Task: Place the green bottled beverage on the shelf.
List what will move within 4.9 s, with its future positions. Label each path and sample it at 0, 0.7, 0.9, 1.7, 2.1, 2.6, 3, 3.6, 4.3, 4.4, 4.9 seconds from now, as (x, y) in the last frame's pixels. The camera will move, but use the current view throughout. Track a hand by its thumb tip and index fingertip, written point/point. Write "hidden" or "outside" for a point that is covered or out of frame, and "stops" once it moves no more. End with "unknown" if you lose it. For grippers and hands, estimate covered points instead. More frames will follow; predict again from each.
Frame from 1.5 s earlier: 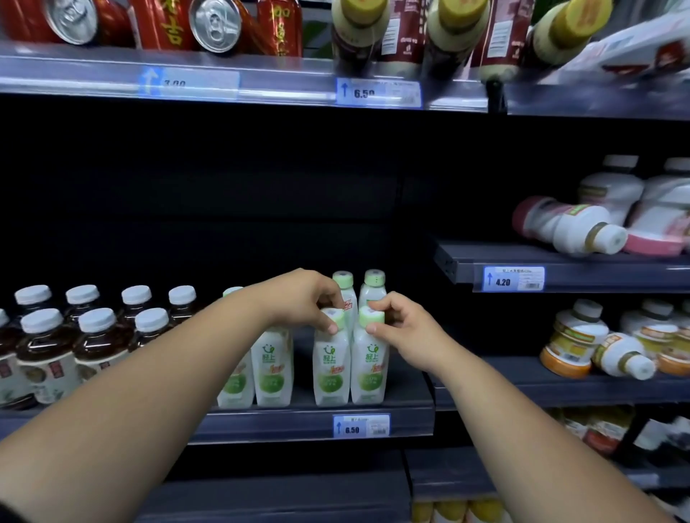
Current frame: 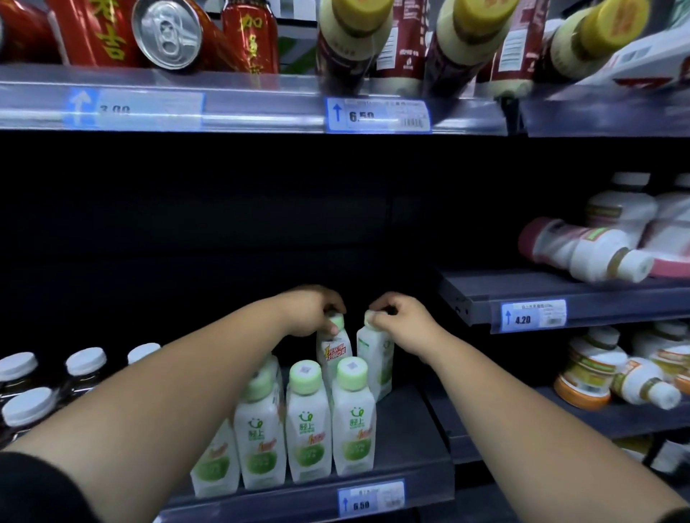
white bottle with green cap: (334, 347) (310, 349) (311, 349) (309, 352) (307, 352) (296, 358) stops
white bottle with green cap: (375, 352) (355, 346) (355, 345) (353, 348) (346, 350) (335, 355) stops
left hand: (338, 332)/(343, 311) (327, 340)/(312, 322) (316, 340)/(327, 320) (314, 346)/(320, 330) (313, 348)/(320, 333) (304, 359)/(313, 343) (305, 356)/(313, 342) (310, 342)/(310, 318) (297, 248)/(307, 195) (282, 223)/(294, 161) (226, 76)/outside
right hand: (368, 317)/(369, 311) (345, 330)/(364, 323) (355, 329)/(350, 312) (348, 325)/(350, 324) (347, 333)/(342, 328) (336, 342)/(335, 336) (335, 340)/(331, 335) (340, 339)/(338, 326) (322, 248)/(309, 207) (311, 225)/(302, 178) (326, 83)/(327, 11)

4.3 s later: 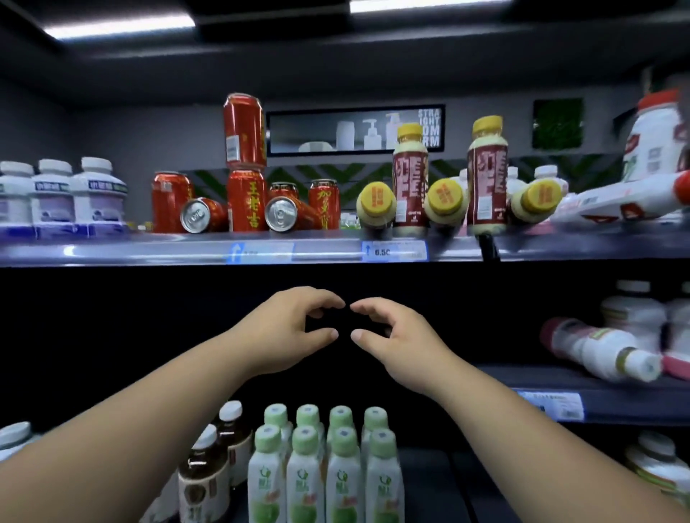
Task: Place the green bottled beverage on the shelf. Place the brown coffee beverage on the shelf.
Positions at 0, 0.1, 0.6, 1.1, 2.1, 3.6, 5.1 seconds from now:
Costa coffee bottle with yellow cap: (532, 202) (532, 202) (532, 202) (535, 196) (541, 185) (535, 177) (554, 172)
Costa coffee bottle with yellow cap: (487, 176) (487, 176) (487, 176) (487, 176) (487, 172) (483, 182) (511, 175)
left hand: (338, 332)/(346, 300) (329, 317)/(338, 282) (307, 251)/(323, 217) (394, 216)/(396, 149) (542, 212)/(515, 145) (511, 202)/(482, 173) (524, 212)/(506, 158)
right hand: (354, 333)/(348, 307) (346, 319)/(343, 291) (351, 252)/(352, 223) (465, 217)/(461, 184) (521, 186)/(531, 166) (527, 195)/(557, 158) (541, 191)/(571, 146)

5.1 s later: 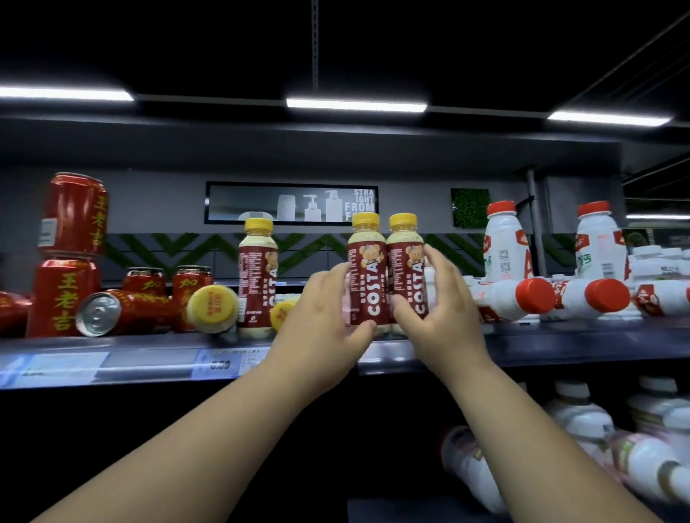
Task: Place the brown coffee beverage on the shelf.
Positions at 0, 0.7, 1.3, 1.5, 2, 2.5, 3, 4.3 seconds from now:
Costa coffee bottle with yellow cap: (286, 315) (290, 315) (292, 266) (299, 260) (329, 274) stops
Costa coffee bottle with yellow cap: (217, 310) (217, 310) (217, 310) (217, 310) (217, 310) (217, 310) (217, 310) (212, 272)
left hand: (375, 318)/(356, 257) (214, 322)/(218, 282) (299, 300)/(278, 249) (316, 294)/(290, 254) (343, 283)/(306, 255) (348, 295)/(322, 271) (299, 299)/(286, 230) (215, 254)/(195, 237)
right hand: (395, 293)/(421, 247) (267, 322)/(304, 293) (276, 211)/(319, 200) (286, 204)/(322, 191) (389, 296)/(421, 255) (394, 300)/(422, 256) (317, 290)/(335, 247) (230, 294)/(286, 267)

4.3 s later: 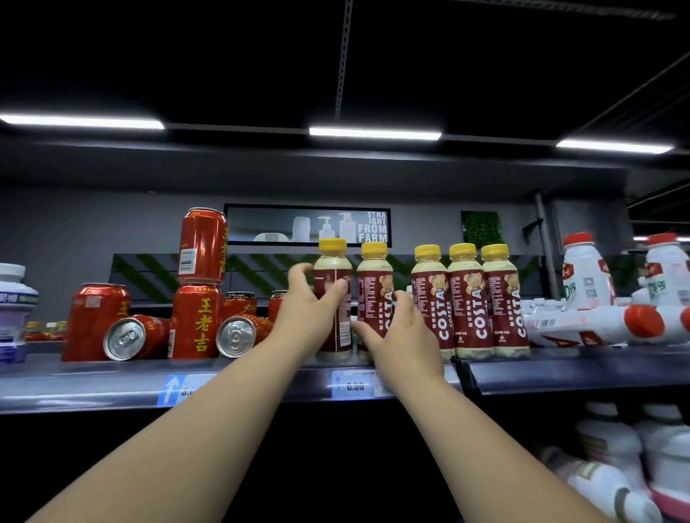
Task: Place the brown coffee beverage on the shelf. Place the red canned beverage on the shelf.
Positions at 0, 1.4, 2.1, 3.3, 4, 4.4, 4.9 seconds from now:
Costa coffee bottle with yellow cap: (375, 299) (372, 299) (390, 302) stops
Costa coffee bottle with yellow cap: (332, 298) (335, 299) (348, 300) (360, 301) stops
red herbal tea can: (246, 335) (246, 335) (246, 335) (238, 334) (248, 318) (258, 318) (290, 317)
left hand: (343, 281)/(317, 265) (353, 322)/(321, 286) (358, 322)/(337, 295) (215, 345)/(200, 300) (207, 337)/(192, 291) (212, 339)/(184, 290) (222, 323)/(195, 273)
right hand: (354, 318)/(396, 293) (360, 327)/(401, 286) (399, 337)/(416, 297) (211, 345)/(256, 295) (233, 270)/(274, 281) (241, 308)/(274, 287) (270, 326)/(305, 289)

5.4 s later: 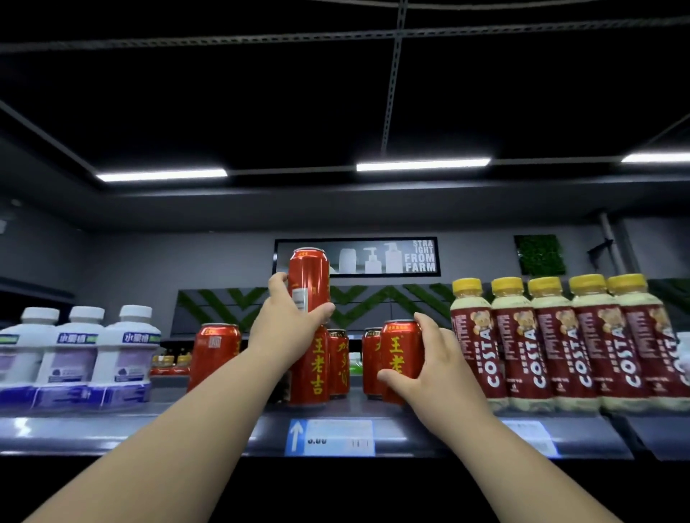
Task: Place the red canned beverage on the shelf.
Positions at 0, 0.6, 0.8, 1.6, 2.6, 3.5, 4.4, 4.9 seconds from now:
red herbal tea can: (402, 358) (416, 359) (417, 357) (422, 360) (405, 363) (405, 363) (405, 363) (412, 358)
red herbal tea can: (308, 285) (372, 317) (369, 335) (372, 358) stops
red herbal tea can: (308, 364) (308, 364) (308, 364) (308, 364) (301, 359) (307, 358) (326, 359) (326, 359)
red herbal tea can: (248, 378) (248, 378) (248, 378) (248, 378) (260, 374) (260, 358) (273, 360) (283, 360)
left hand: (332, 301)/(287, 270) (383, 331)/(354, 300) (391, 339)/(370, 333) (399, 384)/(357, 345) (273, 384)/(248, 348) (271, 355)/(240, 307) (281, 366)/(255, 329) (291, 379)/(261, 331)
right hand: (378, 367)/(419, 307) (401, 361)/(428, 306) (402, 368)/(428, 308) (411, 375)/(440, 321) (281, 378)/(317, 320) (282, 374)/(328, 320) (310, 377)/(346, 337) (364, 377)/(397, 338)

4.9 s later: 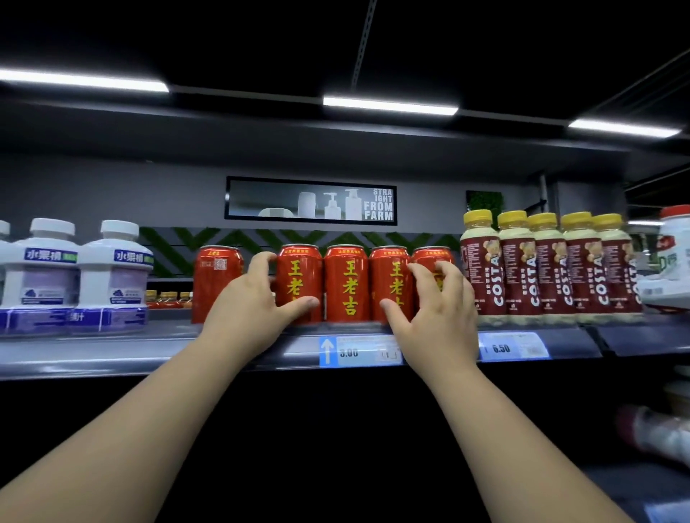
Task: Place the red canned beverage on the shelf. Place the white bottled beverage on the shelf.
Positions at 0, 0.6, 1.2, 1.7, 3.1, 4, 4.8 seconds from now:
red herbal tea can: (217, 284) (217, 284) (217, 284) (216, 284) (250, 282) stops
left hand: (317, 299)/(276, 253) (371, 312)/(339, 263) (331, 312)/(314, 261) (242, 293)/(185, 240) (355, 322)/(320, 272) (383, 310)/(360, 261) (95, 321)/(95, 270)
right hand: (387, 297)/(416, 263) (381, 336)/(385, 302) (381, 336)/(386, 279) (261, 318)/(278, 266) (374, 333)/(385, 275) (402, 321)/(420, 265) (133, 331)/(155, 263)

